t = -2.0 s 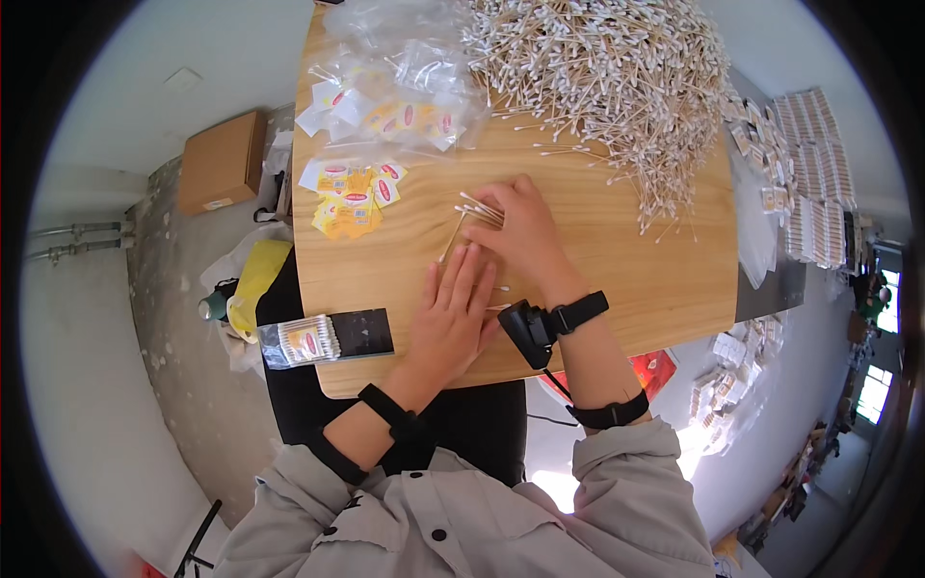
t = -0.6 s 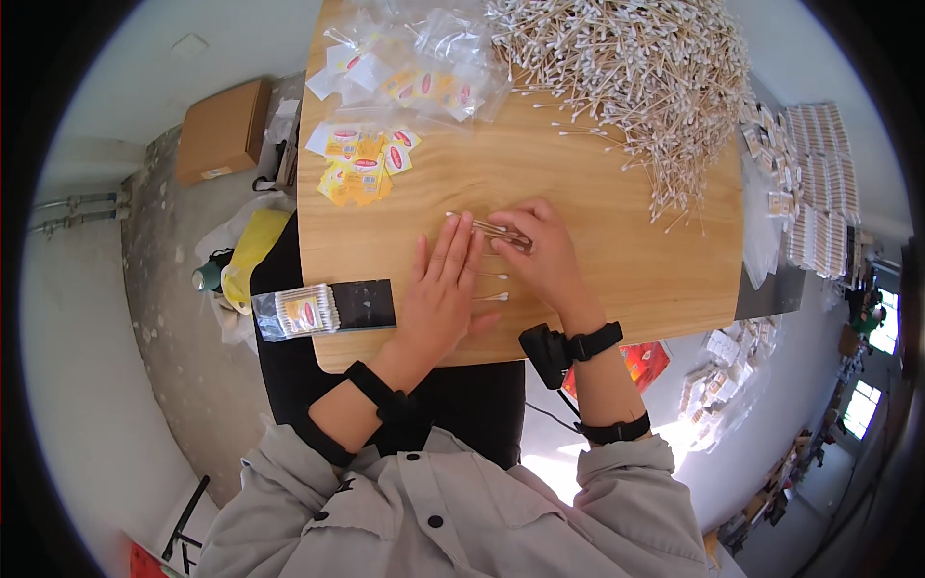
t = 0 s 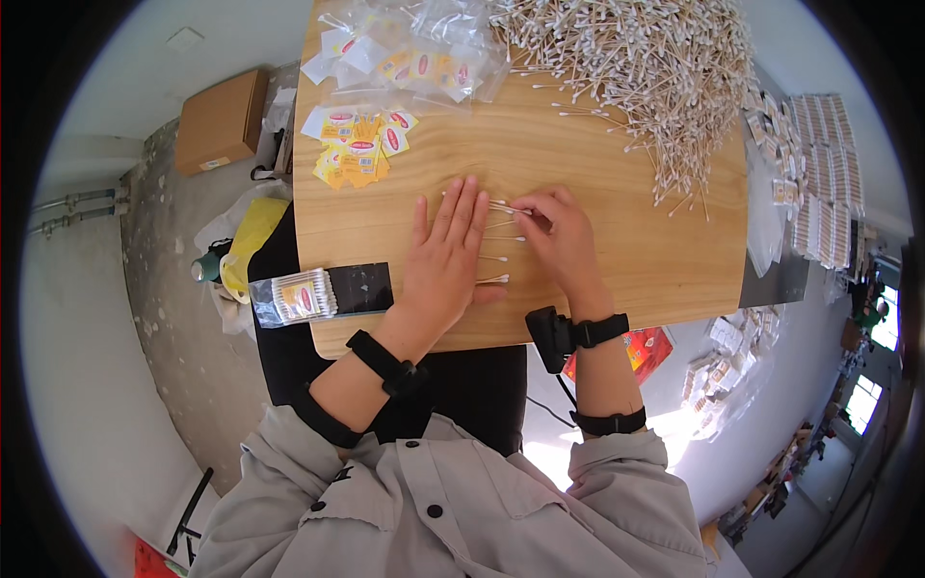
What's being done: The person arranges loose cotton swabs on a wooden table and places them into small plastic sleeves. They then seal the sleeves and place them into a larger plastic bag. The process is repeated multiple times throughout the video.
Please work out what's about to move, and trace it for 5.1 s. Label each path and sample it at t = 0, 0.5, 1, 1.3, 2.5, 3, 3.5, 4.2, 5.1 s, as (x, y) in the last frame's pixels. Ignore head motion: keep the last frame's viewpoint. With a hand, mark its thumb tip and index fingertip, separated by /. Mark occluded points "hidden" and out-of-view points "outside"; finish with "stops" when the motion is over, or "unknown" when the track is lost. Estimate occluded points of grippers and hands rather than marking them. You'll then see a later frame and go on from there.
small bunch of cotton swabs: (494, 221) (491, 224) (492, 226) (486, 227) (496, 220) (494, 238) (485, 234) (486, 234) (472, 241)
left hand: (499, 291)/(482, 192) (490, 294)/(470, 196) (500, 288)/(478, 189) (488, 279)/(460, 184) (503, 294)/(483, 191) (495, 280)/(478, 191) (472, 334)/(460, 252) (469, 335)/(461, 256) (455, 273)/(398, 198)
right hand: (521, 215)/(518, 204) (525, 189)/(526, 181) (526, 219)/(521, 197) (512, 207)/(508, 195) (529, 204)/(530, 195) (564, 217)/(546, 186) (502, 262)/(503, 251) (508, 262)/(511, 254) (536, 223)/(526, 192)

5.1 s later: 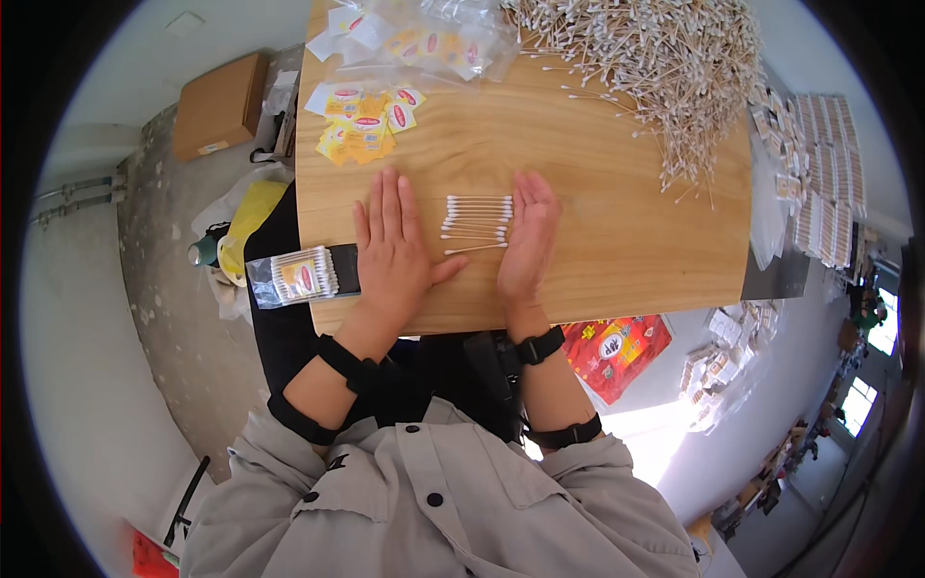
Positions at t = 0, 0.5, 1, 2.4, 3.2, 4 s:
small bunch of cotton swabs: (477, 221) (471, 222) (475, 228) (461, 245) stops
left hand: (459, 255)/(402, 177) (465, 258)/(415, 178) (479, 282)/(461, 198) (477, 314)/(446, 230) stops
right hand: (543, 204)/(532, 174) (550, 201)/(537, 172) (532, 202)/(515, 172) (467, 215)/(462, 210) (558, 153)/(573, 131) (486, 214)/(481, 205)

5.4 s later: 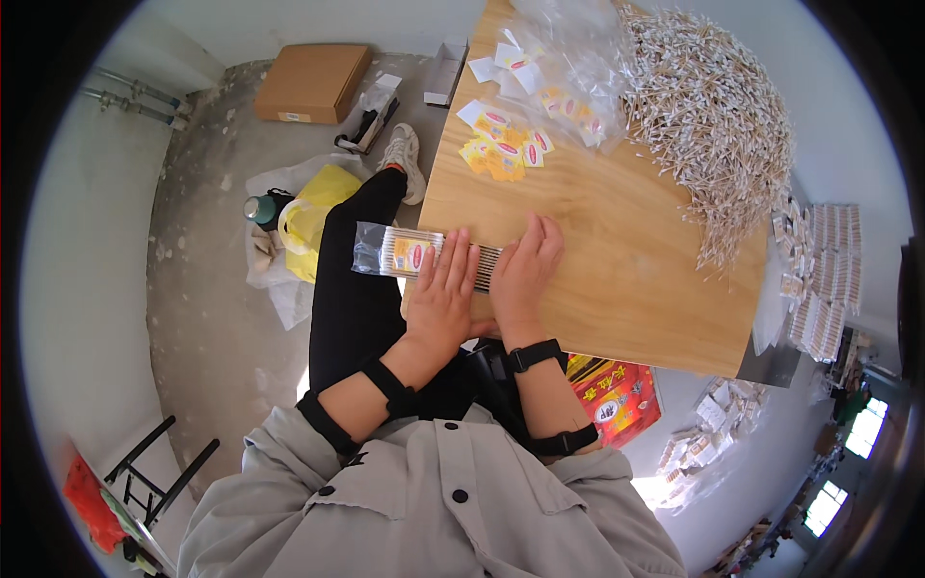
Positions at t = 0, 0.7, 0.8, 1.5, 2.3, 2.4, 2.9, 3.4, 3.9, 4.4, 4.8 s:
small bunch of cotton swabs: (484, 267) (472, 264) (471, 263) (466, 264) (441, 258) (443, 258) (447, 259) hidden hidden hidden hidden
left hand: (495, 323)/(472, 245) (463, 303)/(453, 236) (451, 290)/(438, 226) (376, 219)/(389, 232) (378, 220)/(386, 239) (381, 218)/(389, 241) (384, 221)/(395, 242) (383, 220)/(396, 237) (387, 222)/(395, 239) (391, 220)/(395, 237) (365, 254)/(372, 258)
right hand: (517, 242)/(531, 212) (509, 234)/(516, 207) (510, 233)/(516, 207) (504, 233)/(510, 207) (468, 225)/(475, 198) (472, 226)/(480, 196) (474, 243)/(480, 218) (468, 235)/(469, 211) (439, 231)/(449, 204) (452, 227)/(445, 205) (466, 228)/(459, 206)

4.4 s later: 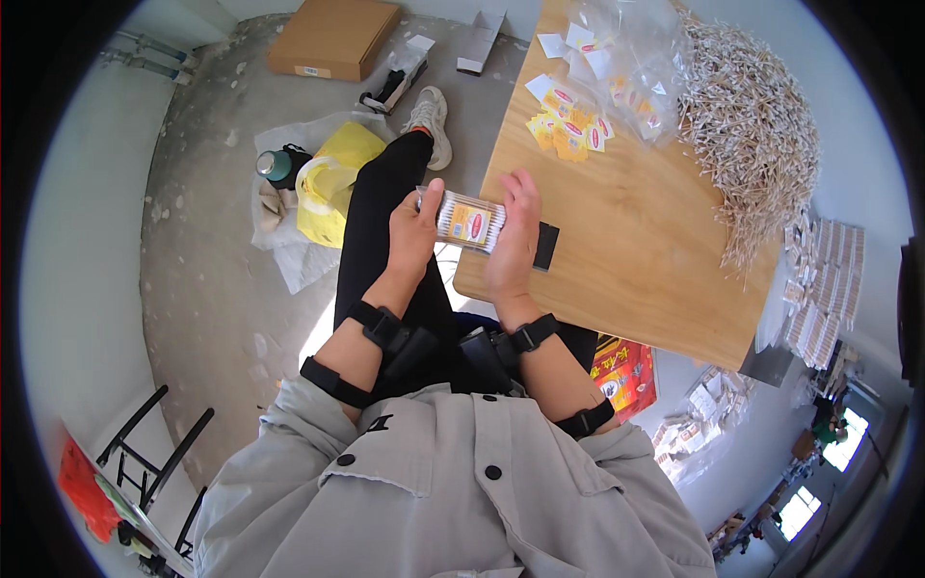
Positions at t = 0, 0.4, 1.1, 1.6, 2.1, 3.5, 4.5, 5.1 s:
clear plastic swab sleeve with yellow label: (468, 223) (463, 220) (456, 222) (454, 221) (380, 205) (458, 218) (500, 210) (561, 259)
left hand: (442, 185)/(441, 203) (413, 219)/(417, 224) (473, 221)/(469, 213) (458, 213)/(456, 207) (399, 203)/(395, 192) (458, 204)/(470, 190) (505, 208)/(511, 194) (554, 265)/(560, 252)
right hand: (514, 200)/(505, 176) (529, 203)/(519, 178) (500, 196)/(500, 168) (491, 191)/(497, 160) (416, 175)/(421, 137) (497, 278)/(516, 258) (546, 243)/(552, 240) (587, 270)/(590, 263)

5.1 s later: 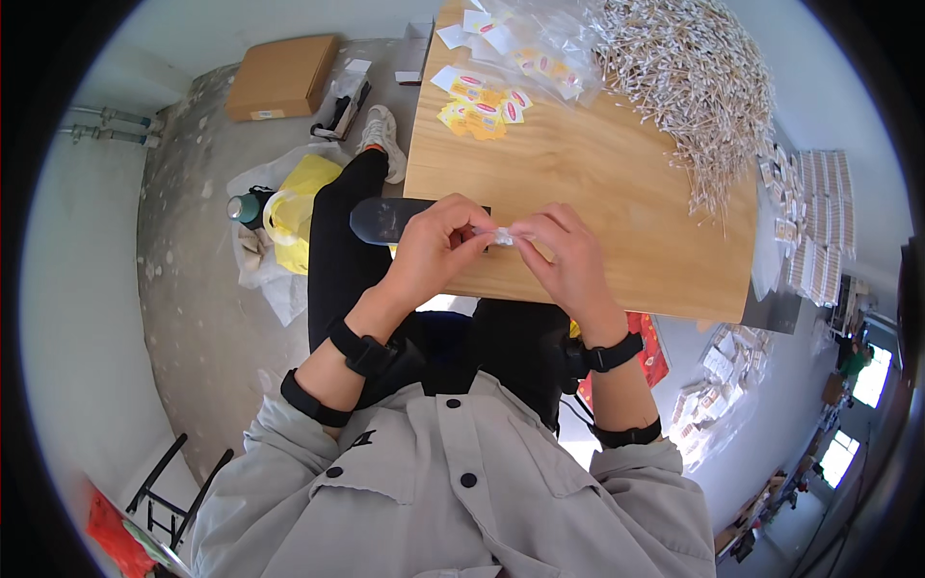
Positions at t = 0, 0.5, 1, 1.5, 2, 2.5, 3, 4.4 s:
clear plastic swab sleeve with yellow label: (496, 236) (498, 235) (497, 239) (490, 245) (479, 234) (477, 241) (482, 242) (487, 235)
right hand: (521, 240)/(519, 231) (522, 236)/(524, 228) (508, 242)/(513, 235) (501, 231)/(490, 233) (505, 217)/(489, 220) (503, 223)/(484, 224) (503, 248)/(501, 232) (497, 243)/(498, 229)

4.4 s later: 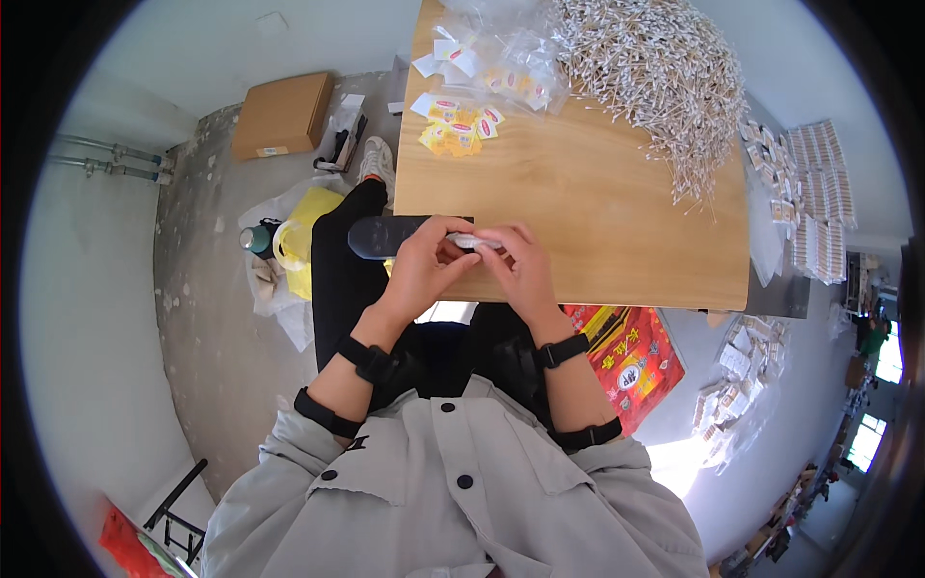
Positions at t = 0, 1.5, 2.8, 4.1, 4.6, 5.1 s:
clear plastic swab sleeve with yellow label: (471, 241) (475, 242) (469, 240) (516, 262) (512, 257) (701, 246)
left hand: (472, 255)/(467, 234) (468, 244)/(472, 230) (463, 248)/(465, 230) (530, 272)/(523, 242) (516, 269)/(516, 240) (435, 270)/(433, 238)
right hand: (481, 248)/(481, 235) (489, 224)/(478, 228) (482, 245)/(479, 235) (533, 253)/(508, 231) (517, 259)/(499, 237) (697, 272)/(688, 269)

